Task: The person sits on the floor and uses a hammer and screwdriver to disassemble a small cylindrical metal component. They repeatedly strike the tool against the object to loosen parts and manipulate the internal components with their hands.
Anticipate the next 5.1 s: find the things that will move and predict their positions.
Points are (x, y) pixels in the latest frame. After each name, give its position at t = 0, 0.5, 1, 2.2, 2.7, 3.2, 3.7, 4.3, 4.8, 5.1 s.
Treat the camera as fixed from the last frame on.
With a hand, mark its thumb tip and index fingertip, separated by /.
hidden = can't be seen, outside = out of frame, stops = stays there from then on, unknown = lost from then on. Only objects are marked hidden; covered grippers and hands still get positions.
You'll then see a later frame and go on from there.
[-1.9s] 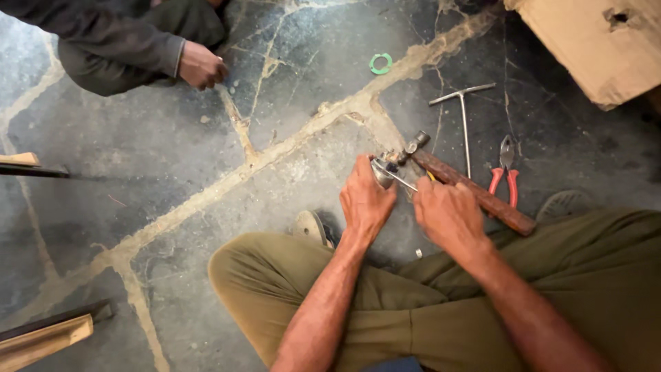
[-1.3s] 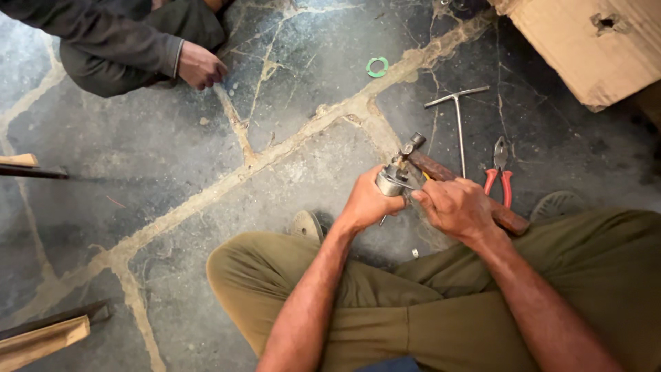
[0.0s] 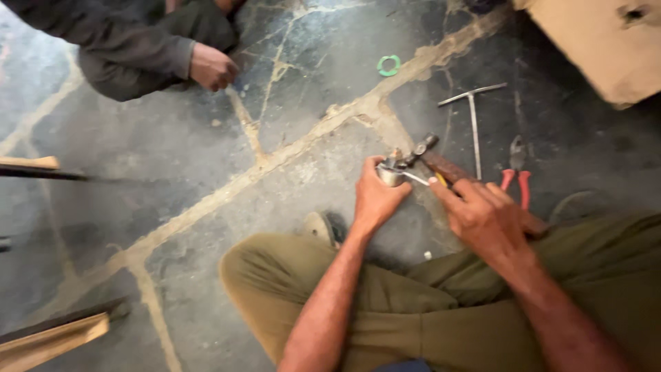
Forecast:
cylindrical metal component: (390, 174) (400, 188) (397, 191) (401, 181) (403, 179) (406, 179) (408, 179) (403, 175) (395, 178) (404, 183)
thin metal rod: (421, 181) (432, 199) (434, 191) (403, 176) (404, 173) (409, 172) (415, 175) (406, 166) (414, 171) (447, 201)
wooden-handled ball-peen hammer: (462, 181) (462, 181) (462, 181) (462, 181) (465, 176) (460, 227) (495, 232) (561, 261) (489, 149) (483, 160)
left hand: (407, 182)/(383, 159) (404, 206)/(398, 177) (403, 209)/(392, 180) (397, 181)/(403, 174) (401, 181)/(403, 175) (398, 184)/(406, 172) (398, 184)/(408, 170) (393, 178)/(402, 166) (404, 184)/(383, 157) (414, 197)/(393, 172)
right hand: (450, 202)/(433, 182) (433, 206)/(436, 185) (438, 199)/(440, 181) (429, 185)/(448, 147) (459, 170)/(468, 155) (465, 230)/(476, 186) (487, 237)/(504, 196) (523, 240)/(542, 206) (473, 151)/(484, 115) (474, 155)/(484, 136)

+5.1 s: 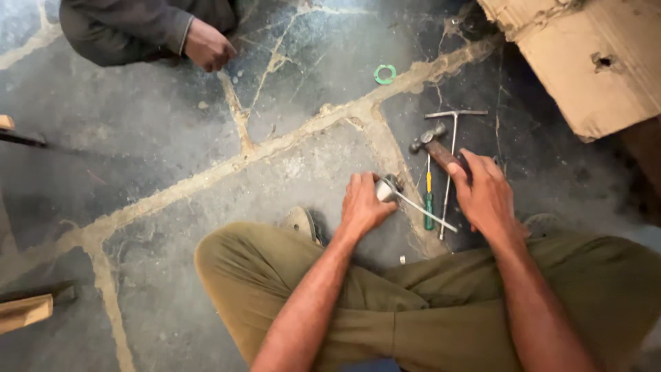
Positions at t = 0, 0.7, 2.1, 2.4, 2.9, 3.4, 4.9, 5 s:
cylindrical metal component: (385, 190) (390, 188) (378, 176) (381, 179) (383, 195) (381, 199) (391, 193) (394, 191)
thin metal rod: (423, 211) (419, 192) (412, 184) (414, 180) (421, 187) (424, 202) (386, 187) (385, 186)
left hand: (393, 204)/(375, 178) (408, 207)/(396, 192) (395, 181)/(371, 158) (394, 187)/(372, 162) (388, 214)/(383, 180) (385, 210)/(387, 173) (390, 190)/(396, 186) (390, 188)/(396, 183)
right hand: (453, 170)/(464, 154) (429, 199)/(434, 199) (420, 192)/(423, 187) (426, 192)/(420, 177) (426, 197)/(425, 186) (420, 206)/(422, 196) (431, 190)/(454, 160) (434, 187)/(452, 168)

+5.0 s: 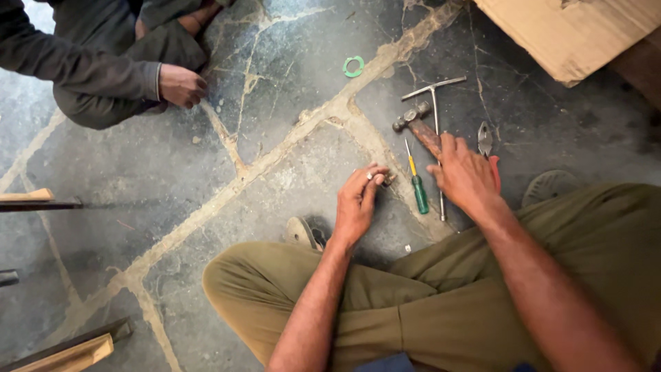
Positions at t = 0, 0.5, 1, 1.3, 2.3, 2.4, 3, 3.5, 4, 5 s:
cylindrical metal component: (383, 180) (385, 189) (384, 186) (383, 184) (356, 183) (357, 182) (355, 188) (374, 188) (367, 184) (362, 191)
thin metal rod: (373, 177) (372, 171) (376, 171) (359, 163) (379, 173) (378, 172) (381, 166) (380, 165) (326, 159) (326, 159)
wooden-handled ball-peen hammer: (443, 156) (436, 202) (433, 242) (446, 214) (430, 201) (444, 193) (461, 162) (447, 156) (444, 163) (444, 163)
left hand: (378, 177)/(384, 171) (383, 176)/(390, 171) (383, 179)/(386, 165) (378, 170)/(384, 163) (387, 175)/(394, 166) (388, 174)/(394, 165) (389, 174)/(391, 162) (380, 199)/(366, 175) (383, 193)/(371, 172) (370, 202)/(377, 177)
right hand: (429, 165)/(444, 141) (436, 206)/(446, 157) (438, 231)/(431, 203) (447, 215)/(446, 174) (429, 210)/(429, 163) (443, 203)/(451, 164) (447, 157)/(463, 110) (437, 166)/(448, 132) (430, 169)/(446, 133) (427, 177)/(441, 141)

